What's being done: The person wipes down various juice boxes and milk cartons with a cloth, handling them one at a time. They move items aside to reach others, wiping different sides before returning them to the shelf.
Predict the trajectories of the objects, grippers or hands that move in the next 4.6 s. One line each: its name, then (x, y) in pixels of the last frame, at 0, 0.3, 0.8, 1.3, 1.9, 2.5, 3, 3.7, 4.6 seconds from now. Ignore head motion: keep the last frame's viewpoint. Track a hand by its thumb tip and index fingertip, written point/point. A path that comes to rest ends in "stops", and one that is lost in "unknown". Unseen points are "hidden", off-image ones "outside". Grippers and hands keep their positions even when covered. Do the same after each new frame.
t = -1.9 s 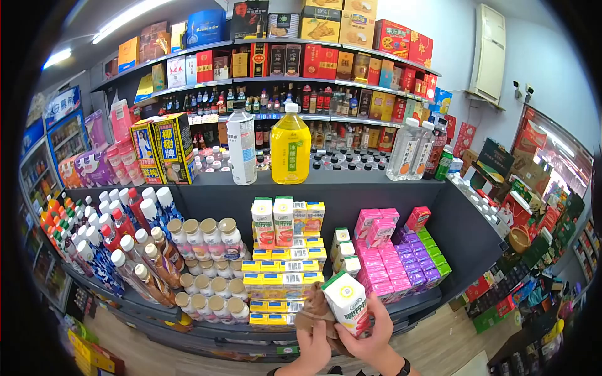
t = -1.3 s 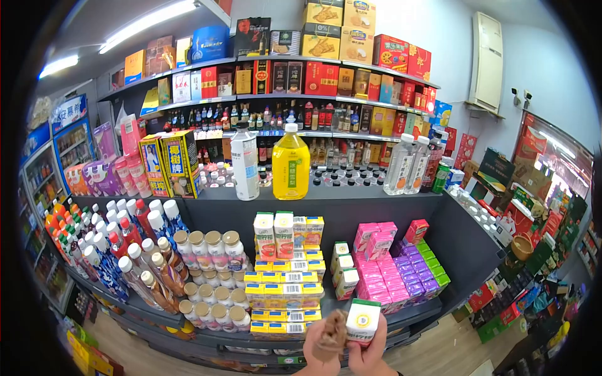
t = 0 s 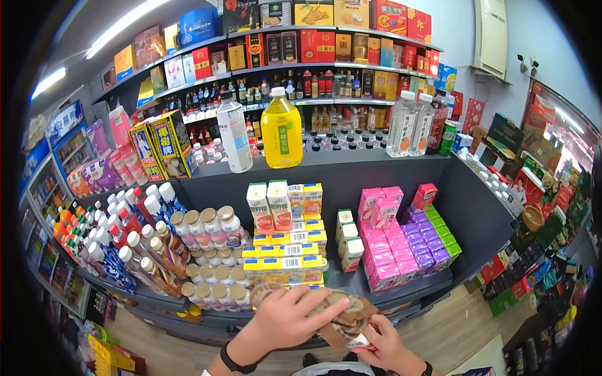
brown plaid cloth: (334, 315) (280, 303) (268, 336) (271, 334) (270, 336) (276, 335) (286, 330) (433, 314) (446, 305)
white and green juice carton: (360, 339) (360, 335) (356, 298) (354, 278) (355, 268) (357, 269) (356, 268) (356, 268) (346, 276)
left hand: (316, 315)/(344, 300) (281, 309)/(268, 278) (264, 327)/(256, 314) (269, 329)/(262, 312) (277, 335)/(270, 316) (282, 333)/(276, 316) (289, 329)/(283, 307) (337, 251)/(342, 240) (320, 242)/(331, 234)
right hand: (352, 351)/(357, 328) (357, 352)/(372, 323) (343, 305)/(356, 291) (342, 285)/(362, 276) (343, 281)/(365, 270) (341, 276)/(361, 267) (340, 302)/(361, 287) (415, 335)/(430, 308) (435, 321)/(437, 300)

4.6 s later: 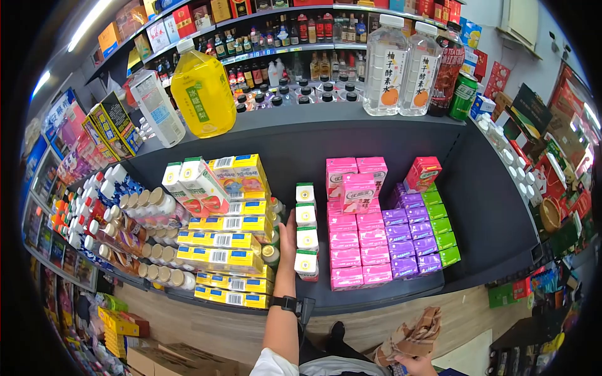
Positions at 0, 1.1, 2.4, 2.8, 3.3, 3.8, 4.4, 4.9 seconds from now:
brown plaid cloth: (414, 338) (412, 328) (405, 334) (410, 331) (411, 327) (408, 325) (404, 320) (401, 318)
white and green juice carton: (307, 265) (315, 268) (321, 258) (319, 264) (320, 266) (316, 267) (317, 263) (320, 264)
white and green juice carton: (308, 240) (319, 242) stops
white and green juice carton: (306, 216) (318, 217) stops
white and green juice carton: (305, 195) (317, 194) stops
left hand: (276, 221)/(296, 210) (292, 216)/(311, 210) (296, 252)/(309, 236) (326, 276)/(309, 259) (328, 277)/(308, 265) (324, 277)/(309, 257) (321, 278)/(312, 256) (316, 276)/(298, 248)
right hand: (392, 356)/(405, 327) (393, 343)/(411, 320) (389, 352)/(413, 322) (391, 349)/(416, 320) (394, 344)/(417, 316) (394, 340)/(415, 314) (389, 332)/(410, 312) (387, 330)/(408, 309)

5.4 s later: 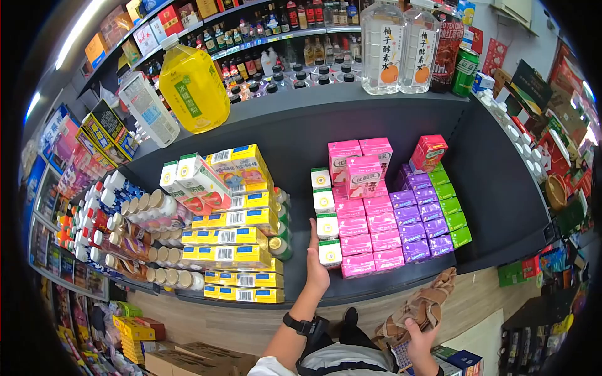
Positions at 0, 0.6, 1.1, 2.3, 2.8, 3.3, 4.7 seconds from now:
brown plaid cloth: (420, 308) (423, 315) (395, 331) (158, 309) (177, 327) (184, 334) (162, 331)
white and green juice carton with grapefruit picture: (203, 184) (203, 184) (203, 184) (209, 188) (178, 308) (193, 314) (183, 325)
left hand: (307, 246)/(314, 223) (304, 239)/(316, 217) (333, 342)/(309, 296) (142, 308)/(153, 283) (182, 337)/(164, 317) (192, 346)/(176, 323) (173, 341)/(145, 317)
right hand: (407, 321)/(429, 299) (409, 325)/(432, 303) (382, 350)/(396, 315) (201, 211)/(215, 185) (191, 328)/(160, 294) (180, 332)/(195, 292) (185, 355)/(181, 319)

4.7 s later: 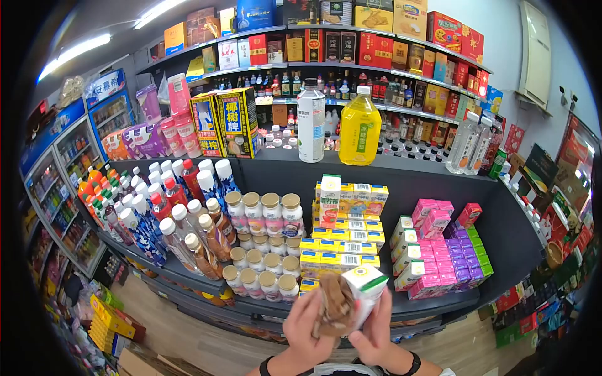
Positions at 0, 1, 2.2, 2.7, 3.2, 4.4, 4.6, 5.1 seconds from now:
brown plaid cloth: (334, 305) (349, 321) (325, 331) (320, 331) (323, 333) (330, 319) (323, 327) (339, 325)
white and green juice carton with grapefruit picture: (363, 294) (391, 275) (368, 317) (363, 333) (380, 326) (369, 332) (369, 328) (355, 319)
left hand: (336, 318)/(319, 290) (353, 335)/(347, 315) (319, 351)/(324, 323) (322, 355)/(328, 312) (321, 355)/(338, 336) (338, 343)/(363, 320) (336, 345)/(357, 331) (358, 345)/(380, 326)
right hand: (352, 328)/(376, 282) (364, 283)/(382, 259) (364, 323)/(368, 294) (355, 341)/(355, 312) (373, 334)/(381, 308) (362, 345)/(374, 323) (369, 344)/(381, 322) (360, 352)/(364, 326)

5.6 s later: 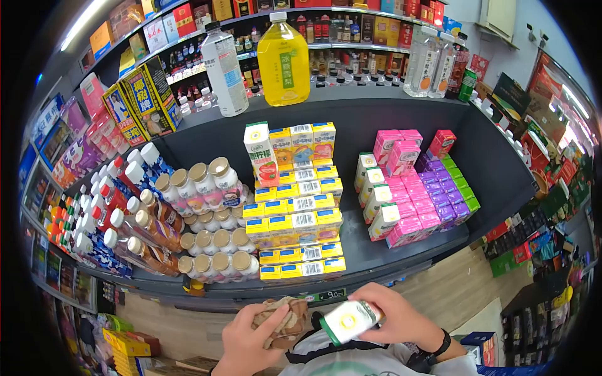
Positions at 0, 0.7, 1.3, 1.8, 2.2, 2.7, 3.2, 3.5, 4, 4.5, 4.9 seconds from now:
brown plaid cloth: (285, 322) (264, 327) (266, 326) (265, 321) (274, 314) (273, 319) (275, 320) (272, 324) (231, 332) (221, 308) (239, 320)
white and green juice carton with grapefruit picture: (351, 321) (381, 284) (354, 162) (346, 168) (346, 171) stops
white and green juice carton with grapefruit picture: (262, 154) (262, 154) (262, 154) (262, 154) (262, 154) (262, 154) (262, 154) (262, 154) (261, 165) (316, 288) (303, 311)
left hand: (281, 338)/(286, 309) (272, 340)/(262, 314) (272, 337)/(265, 312) (270, 330)/(264, 307) (279, 323)/(274, 301) (279, 329)/(273, 306) (281, 328)/(274, 306) (278, 335)/(270, 309) (233, 339)/(203, 313) (190, 322)/(199, 289) (247, 324)/(216, 290)
right hand: (357, 332)/(351, 296) (375, 289)/(385, 263) (352, 158)/(371, 150) (341, 174)/(356, 163) (351, 178)/(343, 159) (355, 174)/(347, 158) (362, 140)/(364, 128) (297, 169)/(302, 130) (253, 182)/(262, 146) (303, 324)/(297, 255) (301, 342)/(283, 287)

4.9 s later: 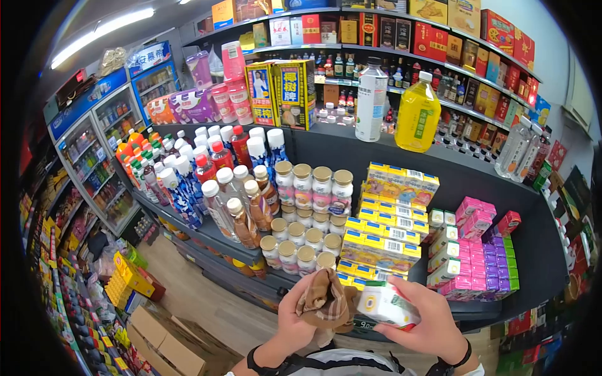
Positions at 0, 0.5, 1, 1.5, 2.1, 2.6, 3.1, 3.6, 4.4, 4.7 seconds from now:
brown plaid cloth: (326, 301) (345, 326) (353, 313) (366, 305) (375, 290) (388, 296) (394, 304) (387, 315) (394, 307) (369, 313)
white and green juice carton with grapefruit picture: (388, 306) (392, 296) (407, 300) (411, 296) (396, 303) (411, 301) (408, 304) (425, 301) (413, 304) (410, 293)
left hand: (331, 306)/(320, 271) (346, 332)/(355, 302) (361, 324)/(356, 290) (370, 319)/(374, 282) (379, 303)/(388, 270) (385, 314)/(402, 281) (388, 320)/(403, 285) (382, 328)/(395, 302) (391, 321)/(412, 287) (385, 336)/(413, 314)
right hand: (376, 330)/(391, 281) (380, 317)/(396, 267) (408, 305)/(405, 271) (420, 289)/(413, 269) (411, 278)/(404, 271) (429, 277)/(420, 274) (424, 287)/(419, 275) (441, 275)/(439, 269) (423, 274)/(412, 271) (426, 271)/(410, 271)

